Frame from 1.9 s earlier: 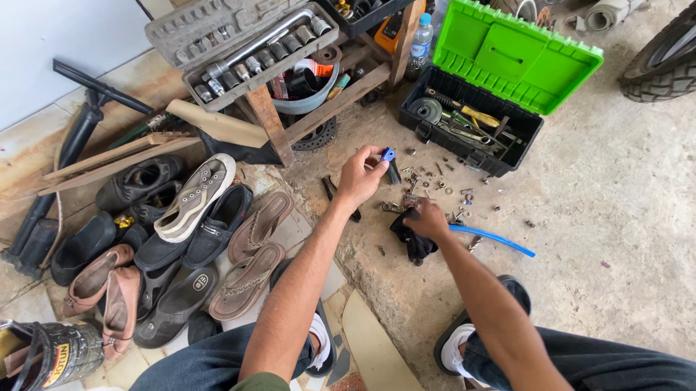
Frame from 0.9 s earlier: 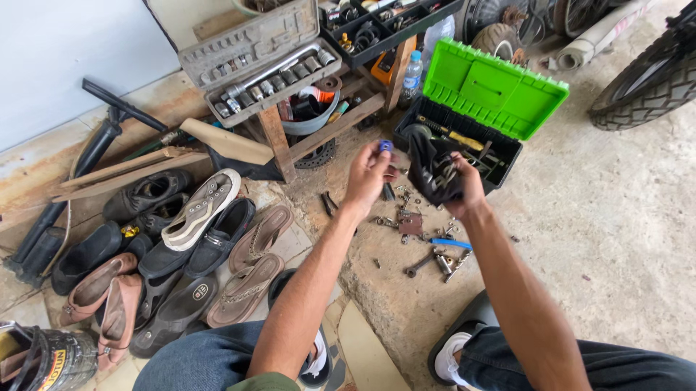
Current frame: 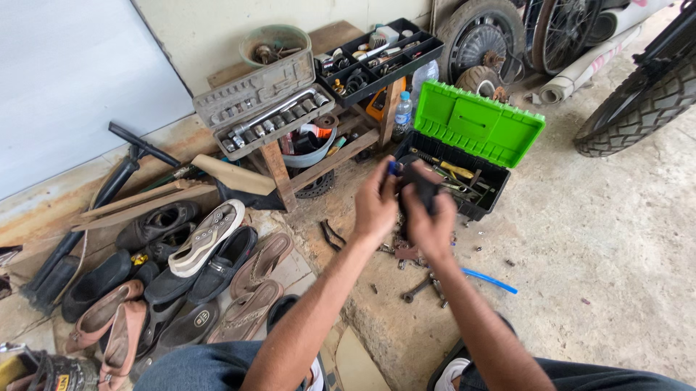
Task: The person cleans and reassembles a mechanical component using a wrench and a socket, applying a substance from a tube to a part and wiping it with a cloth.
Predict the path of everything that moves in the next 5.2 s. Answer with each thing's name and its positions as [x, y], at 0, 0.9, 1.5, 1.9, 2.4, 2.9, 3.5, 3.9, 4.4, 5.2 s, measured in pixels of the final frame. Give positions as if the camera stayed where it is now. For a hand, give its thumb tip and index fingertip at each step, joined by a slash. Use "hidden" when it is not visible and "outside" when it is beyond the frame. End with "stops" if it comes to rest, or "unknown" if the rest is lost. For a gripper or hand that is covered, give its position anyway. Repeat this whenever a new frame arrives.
small blue metal part: [393, 167] [406, 177] [417, 199] [416, 192] [414, 181] [377, 170] [389, 200] [401, 194] [379, 171] [384, 180]
black cloth: [419, 192] [431, 194] [438, 203] [416, 196] [442, 193] [396, 197] [419, 203] [431, 204] [443, 186] [415, 199]
left hand: [396, 177]/[390, 154] [402, 189]/[406, 175] [413, 210]/[419, 195] [406, 198]/[415, 196] [409, 193]/[420, 182] [384, 177]/[390, 172] [397, 209]/[392, 199] [397, 201]/[396, 189] [383, 179]/[384, 173] [391, 186]/[389, 185]
right hand: [416, 187]/[423, 164] [437, 185]/[443, 160] [438, 183]/[431, 183] [411, 193]/[407, 170] [446, 169]/[432, 169] [388, 207]/[399, 177] [409, 208]/[406, 192] [416, 197]/[410, 191] [446, 176]/[439, 160] [413, 188]/[414, 173]

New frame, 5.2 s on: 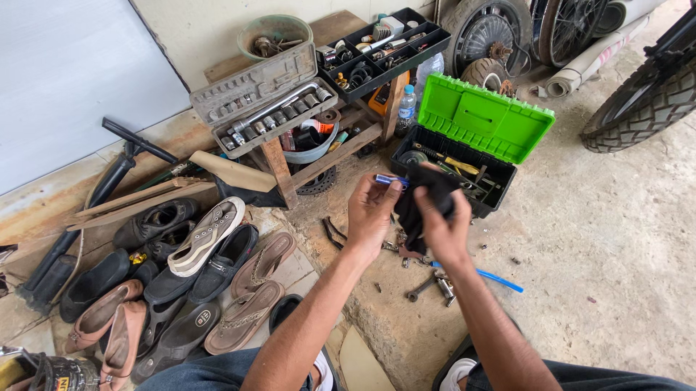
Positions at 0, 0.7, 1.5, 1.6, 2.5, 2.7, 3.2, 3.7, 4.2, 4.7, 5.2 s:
small blue metal part: [390, 180] [371, 218] [378, 204] [383, 189] [397, 79] [396, 64] [388, 59] [388, 59] [388, 59] hidden hidden
black cloth: [424, 201] [421, 205] [401, 274] stops
left hand: [397, 186]/[395, 184] [379, 224]/[374, 220] [378, 211]/[374, 196] [382, 197]/[377, 179] [376, 81]/[370, 75] [381, 71]/[374, 65] [381, 70]/[373, 66] [388, 89]/[381, 84] [404, 130]/[397, 124] [415, 184]/[410, 181] [407, 230]/[403, 228]
right hand: [421, 188]/[423, 172] [420, 194]/[420, 192] [403, 216]/[405, 195] [404, 197]/[401, 173] [408, 82]/[403, 72] [408, 66]/[403, 55] [409, 60]/[401, 49] [421, 87]/[418, 78] [434, 150]/[432, 136] [453, 223]/[454, 211] [449, 251]/[449, 246]

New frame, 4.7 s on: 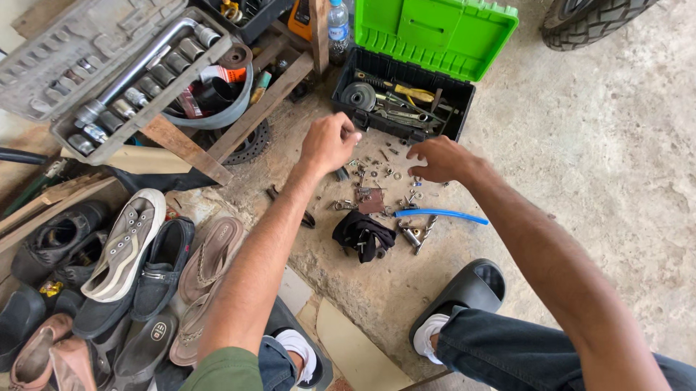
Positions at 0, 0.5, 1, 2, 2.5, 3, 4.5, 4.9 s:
black cloth: [363, 235] [363, 235] [363, 235] [400, 210] [433, 197] [415, 208] [398, 200] [412, 202]
silver combination wrench: [345, 205] hidden hidden hidden [359, 198] [344, 163] [380, 179] [394, 180]
left hand: [359, 135]/[352, 133] [362, 183]/[357, 181] [339, 207]/[341, 197] [342, 215]/[345, 211] [348, 212]/[347, 209] [334, 182]/[338, 187] [355, 194]/[359, 199] [361, 177]/[374, 189]
right hand: [410, 172]/[410, 157] [411, 197]/[411, 190] [399, 207]/[398, 202] [405, 210]/[392, 215] [451, 184]/[423, 186] [406, 197]/[404, 191] [389, 179]/[377, 171] [405, 180]/[395, 173]

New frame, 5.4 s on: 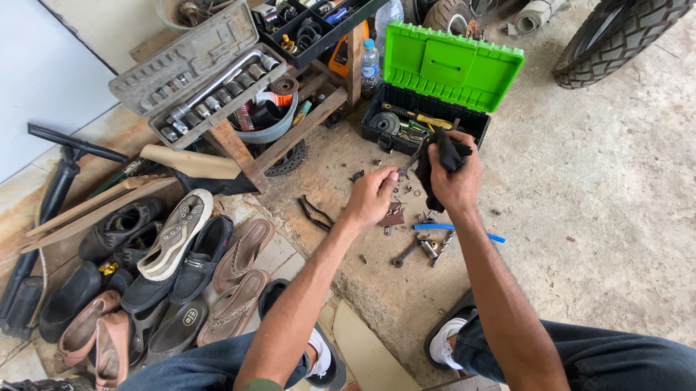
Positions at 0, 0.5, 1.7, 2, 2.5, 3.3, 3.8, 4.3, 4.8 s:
black cloth: [442, 165] [387, 192] [389, 148] [399, 159] [440, 168] [373, 188] [453, 141] [377, 181] [420, 151]
silver combination wrench: [413, 161] [392, 160] [367, 151] [388, 133] [404, 138] [367, 135] [412, 165] [376, 140] [396, 167]
left hand: [397, 174]/[401, 169] [373, 178]/[384, 196] [358, 177]/[362, 182] [374, 166]/[373, 157] [393, 159]/[391, 157] [347, 162]/[356, 167] [395, 188]/[397, 195] [358, 173]/[362, 178] [386, 185]/[388, 193]
right hand: [434, 145]/[448, 135] [389, 199]/[388, 171] [377, 130]/[387, 122] [383, 144]/[395, 141] [424, 165]/[441, 145] [356, 185]/[364, 163] [445, 127]/[459, 116] [366, 183]/[378, 155] [407, 144]/[422, 129]

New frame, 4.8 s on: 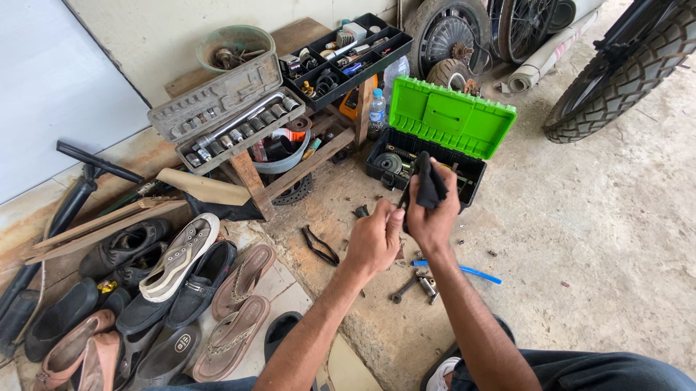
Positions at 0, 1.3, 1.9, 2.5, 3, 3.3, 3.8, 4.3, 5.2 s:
black cloth: [427, 184] [374, 215] [397, 207] [408, 206] [388, 217] [384, 214] [417, 194] [389, 204] [449, 178]
silver combination wrench: [405, 197] [379, 183] [396, 182] [406, 185] [387, 182] [386, 177] [387, 175] [388, 172] [410, 194]
left hand: [396, 212]/[396, 220] [357, 202]/[363, 213] [377, 210]/[381, 220] [386, 213]/[388, 222] [373, 207]/[375, 212] [365, 205]/[371, 212] [393, 214]/[393, 221] [373, 203]/[374, 211] [399, 214]/[403, 203]
right hand: [416, 176]/[430, 165] [371, 215]/[373, 200] [390, 202]/[395, 193] [403, 199]/[408, 186] [382, 211]/[386, 199] [379, 210]/[380, 194] [409, 187]/[417, 175] [383, 201]/[385, 185] [437, 164]/[444, 149]

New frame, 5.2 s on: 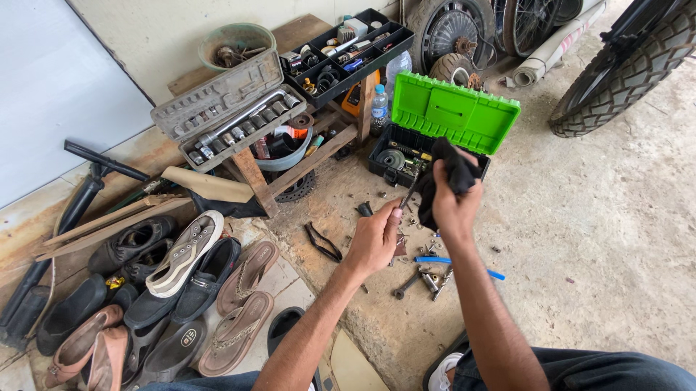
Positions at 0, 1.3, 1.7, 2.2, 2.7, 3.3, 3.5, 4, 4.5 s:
black cloth: [448, 176] [376, 210] [463, 175] [458, 177] [431, 182] [395, 205] [401, 228] [390, 272] [397, 278]
silver combination wrench: [410, 192] [381, 173] [423, 198] [406, 196] [401, 210] [366, 221] [359, 220] [362, 244] [361, 251]
left hand: [398, 212]/[402, 202] [354, 198]/[370, 220] [405, 222]/[410, 201] [394, 213]/[389, 211] [394, 228]/[391, 232] [354, 226]/[348, 232] [353, 232]/[350, 237] [358, 262]/[355, 252] [359, 240]/[354, 215]
right hand: [436, 162]/[443, 147] [374, 209]/[376, 188] [456, 161]/[463, 147] [437, 175]/[448, 152] [415, 176]/[419, 161] [387, 213]/[389, 200] [391, 234]/[403, 221] [397, 281]/[406, 259] [407, 249]/[416, 216]

